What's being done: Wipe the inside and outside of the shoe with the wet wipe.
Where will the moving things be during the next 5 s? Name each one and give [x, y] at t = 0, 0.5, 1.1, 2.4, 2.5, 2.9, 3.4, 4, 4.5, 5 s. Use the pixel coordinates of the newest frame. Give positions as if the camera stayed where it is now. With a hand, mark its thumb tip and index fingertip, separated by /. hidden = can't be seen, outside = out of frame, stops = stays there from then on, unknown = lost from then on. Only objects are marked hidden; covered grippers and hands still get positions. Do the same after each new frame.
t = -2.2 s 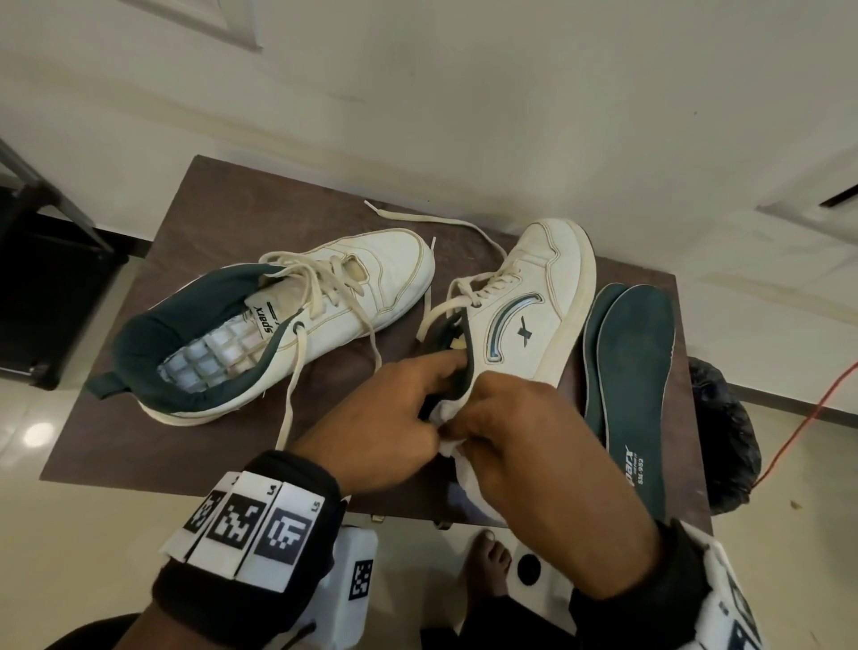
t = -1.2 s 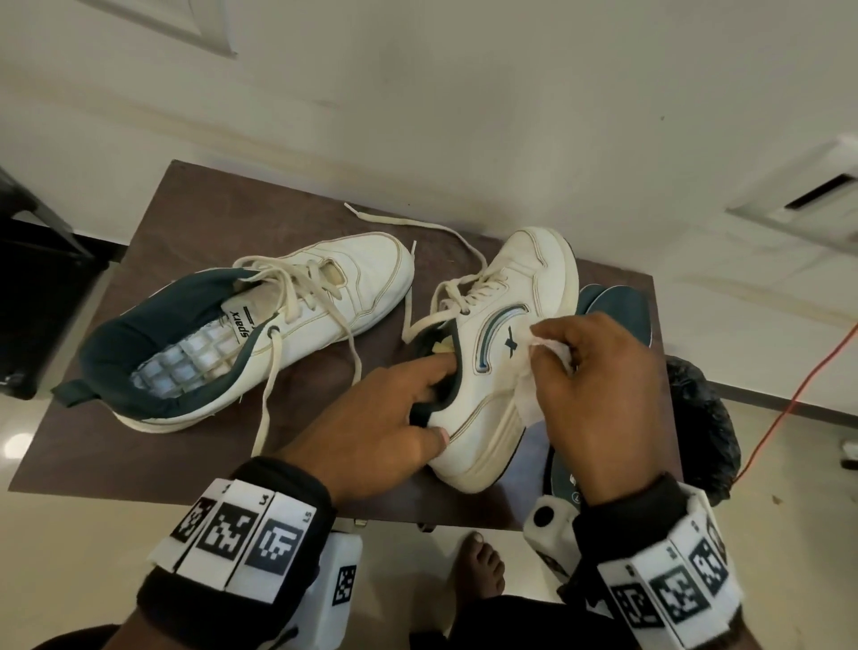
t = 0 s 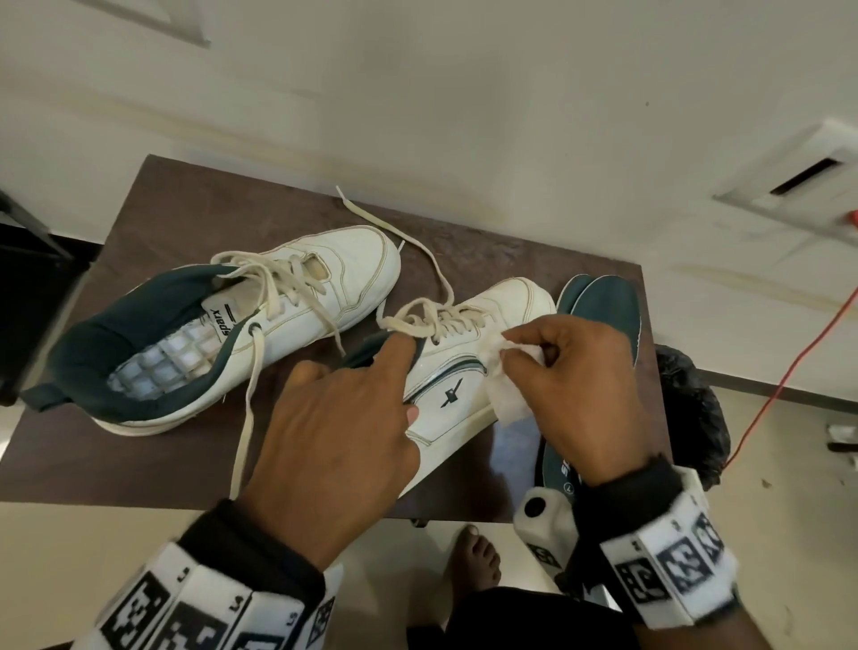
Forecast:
white sneaker with green lining: [440, 373] [424, 376] [430, 381] [427, 374] [428, 376] [427, 374] [422, 370] [457, 358] [477, 339] [453, 309]
white wet wipe: [507, 378] [523, 387] [558, 383] [549, 381] [524, 397] [483, 418] [528, 414] [547, 428] [539, 418] [475, 445]
left hand: [412, 407]/[417, 370] [369, 420]/[398, 370] [388, 426]/[399, 402] [405, 449]/[422, 401] [413, 446]/[418, 408] [416, 448]/[423, 404] [381, 448]/[430, 420] [398, 369]/[423, 346] [489, 412]/[465, 297] [459, 428]/[494, 336]
right hand: [514, 350]/[499, 333] [536, 359]/[526, 348] [578, 358]/[573, 363] [560, 355]/[542, 337] [532, 367]/[515, 351] [483, 383]/[481, 390] [527, 383]/[512, 378] [538, 402]/[521, 398] [547, 391]/[537, 397] [468, 399]/[457, 403]

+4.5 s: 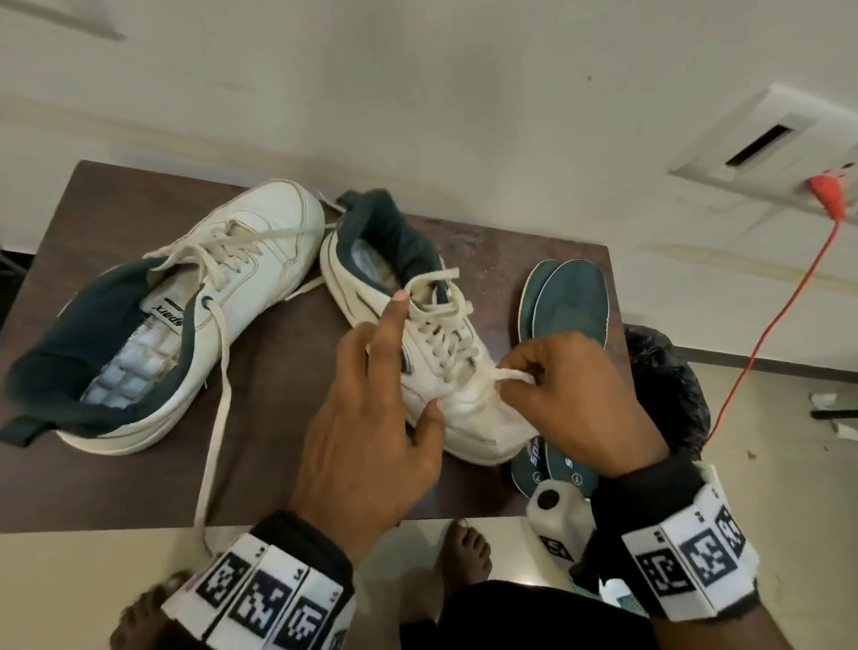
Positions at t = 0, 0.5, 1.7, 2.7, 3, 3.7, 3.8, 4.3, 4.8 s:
white sneaker with green lining: [424, 332] [403, 303] [403, 310] [363, 333] [377, 325] [381, 328] [381, 326] [394, 320] [406, 309]
white wet wipe: [499, 409] [432, 441] [470, 428] [401, 421] [430, 356] [459, 368] [471, 405] [492, 402] [492, 422]
left hand: [443, 407]/[406, 289] [418, 424]/[445, 328] [421, 427]/[435, 325] [327, 430]/[329, 356] [369, 430]/[369, 354] [376, 425]/[364, 353] [374, 424]/[362, 348] [398, 437]/[388, 356] [431, 417]/[428, 341]
right hand: [506, 381]/[496, 388] [422, 394]/[413, 399] [484, 406]/[476, 390] [418, 435]/[385, 418] [453, 350]/[422, 339] [487, 375]/[455, 359] [492, 410]/[461, 398] [502, 413]/[481, 392] [517, 413]/[510, 394]

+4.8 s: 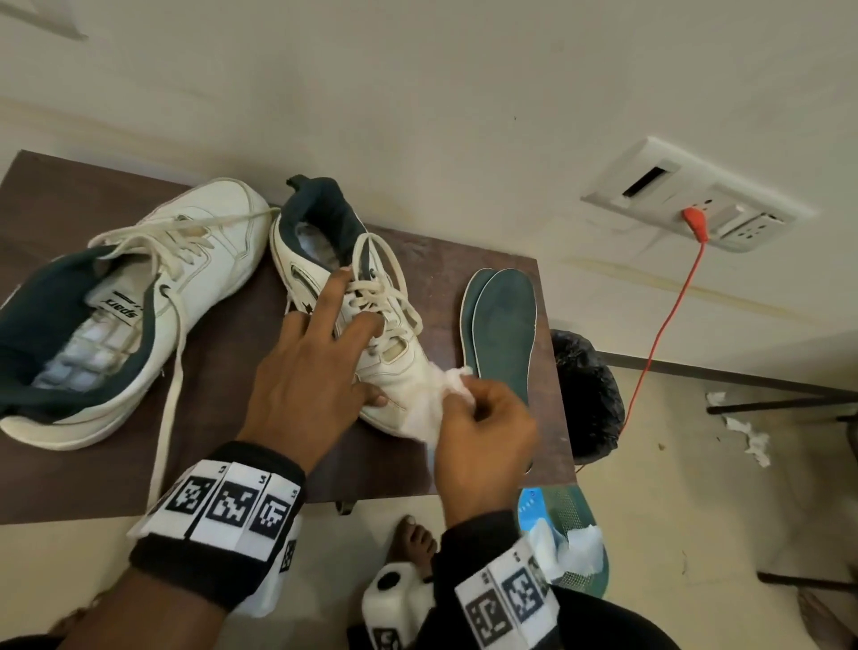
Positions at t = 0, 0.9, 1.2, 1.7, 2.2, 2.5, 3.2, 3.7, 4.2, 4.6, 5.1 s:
white sneaker with green lining: [359, 306] [352, 300] [352, 295] [356, 304] [392, 369] [387, 366] [376, 370] [364, 372] [390, 395] [389, 399] [397, 400]
white wet wipe: [436, 405] [437, 417] [378, 427] [418, 371] [410, 319] [377, 371] [389, 359] [389, 377] [423, 295] [421, 366] [420, 287]
left hand: [381, 404]/[380, 334] [384, 403]/[379, 334] [371, 386]/[379, 334] [397, 391]/[378, 347] [370, 377]/[351, 387] [370, 374]/[364, 381] [348, 362]/[322, 375] [330, 357]/[309, 378] [353, 380]/[323, 401] [356, 374]/[328, 398] [362, 378]/[334, 399]
right hand: [457, 396]/[451, 379] [445, 413]/[447, 405] [386, 414]/[376, 403] [431, 366]/[420, 349] [417, 317]/[406, 299] [389, 372]/[367, 364] [399, 349]/[380, 336] [402, 371]/[381, 360] [438, 282]/[423, 291] [426, 349]/[407, 337] [435, 272]/[417, 285]

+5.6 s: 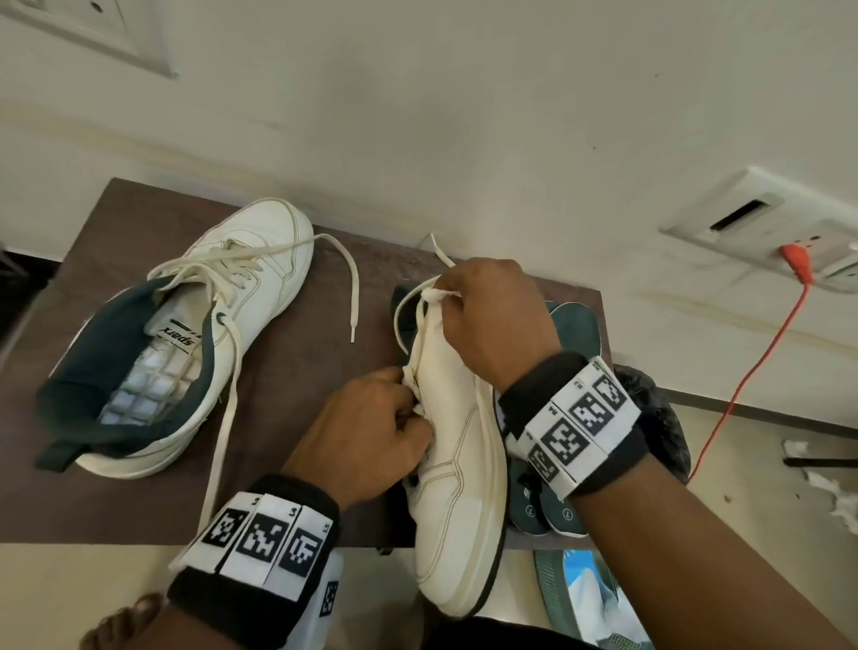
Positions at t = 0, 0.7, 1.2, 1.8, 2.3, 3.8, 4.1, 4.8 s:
white sneaker with green lining: [456, 436] [454, 428] [454, 427] [447, 461] [452, 493] [461, 385] [456, 388] [449, 394]
white wet wipe: [434, 298] [477, 302] [475, 342] [454, 384] [514, 359] [552, 437] [547, 464] [635, 464]
left hand: [421, 418]/[395, 442] [417, 405]/[396, 429] [431, 384]/[400, 403] [438, 368]/[432, 376] [450, 433]/[450, 367] [475, 530]/[522, 526] unknown
right hand: [446, 291]/[436, 298] [494, 290]/[476, 289] [488, 328]/[473, 320] [462, 382]/[444, 370] [527, 354]/[519, 339] [609, 452]/[582, 428] [623, 494]/[585, 461] [619, 445]/[612, 424]

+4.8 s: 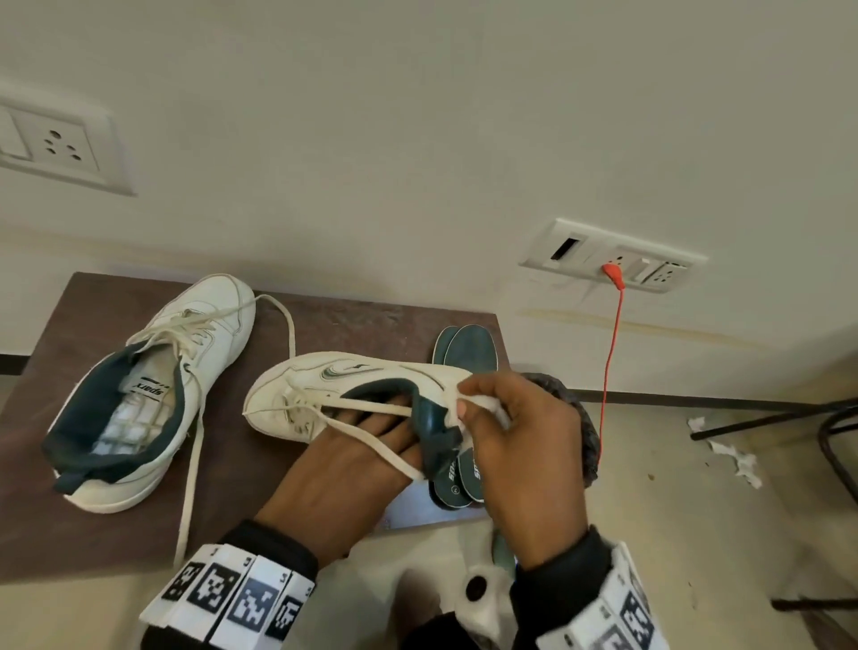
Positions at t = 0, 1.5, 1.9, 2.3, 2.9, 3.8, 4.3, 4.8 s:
white sneaker with green lining: [365, 394] [325, 393] [324, 393] [332, 393] [341, 396] [346, 387] [347, 396] [347, 396]
white wet wipe: [475, 410] [359, 464] [337, 512] [356, 495] [364, 495] [386, 481] [419, 472] [539, 472]
left hand: [399, 495]/[437, 445] [348, 474]/[330, 470] [351, 464]/[328, 468] [362, 464]/[341, 463] [369, 471]/[349, 467] [376, 457]/[352, 469] [444, 498]/[424, 506] [568, 491]/[551, 491]
right hand: [466, 402]/[457, 387] [371, 463]/[365, 464] [343, 494]/[353, 506] [367, 469]/[360, 479] [380, 466]/[375, 480] [401, 485]/[394, 491] [461, 509]/[453, 495] [608, 502]/[595, 488]

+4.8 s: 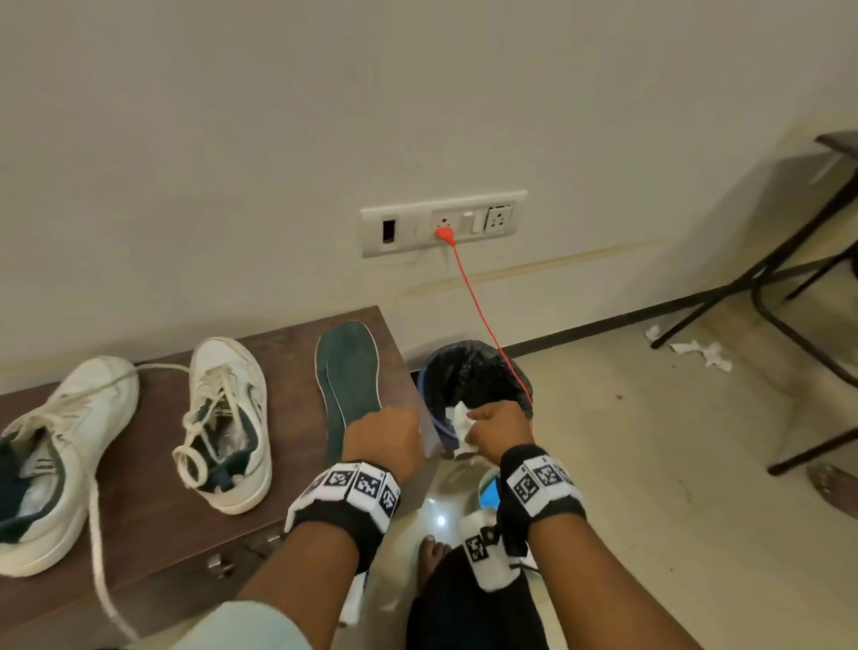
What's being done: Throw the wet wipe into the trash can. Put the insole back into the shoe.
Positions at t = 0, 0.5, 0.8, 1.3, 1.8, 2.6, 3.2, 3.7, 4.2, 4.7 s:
dark green insole: [353, 386] [353, 386] [353, 386] [353, 386] [349, 383] [333, 385] [170, 392] [64, 419] [74, 419] [98, 387]
white sneaker with green lining: [51, 460] [51, 460] [51, 460] [51, 460] [51, 460] [51, 460] [51, 460] [69, 437] [87, 471] [129, 465]
left hand: [412, 428]/[407, 433] [430, 400]/[426, 403] [428, 416]/[423, 423] [328, 467]/[327, 478] [266, 468]/[273, 480] [246, 466]/[256, 478] [198, 504]/[203, 507] [33, 498]/[22, 481] [70, 522]/[76, 525] [29, 484]/outside
right hand: [471, 426]/[465, 419] [491, 375]/[489, 362] [465, 393]/[462, 384] [356, 418]/[355, 407] [329, 436]/[354, 405] [325, 428]/[347, 401] [167, 446]/[196, 411] [37, 483]/[78, 437] [43, 482]/[81, 463] [116, 450]/[128, 414]

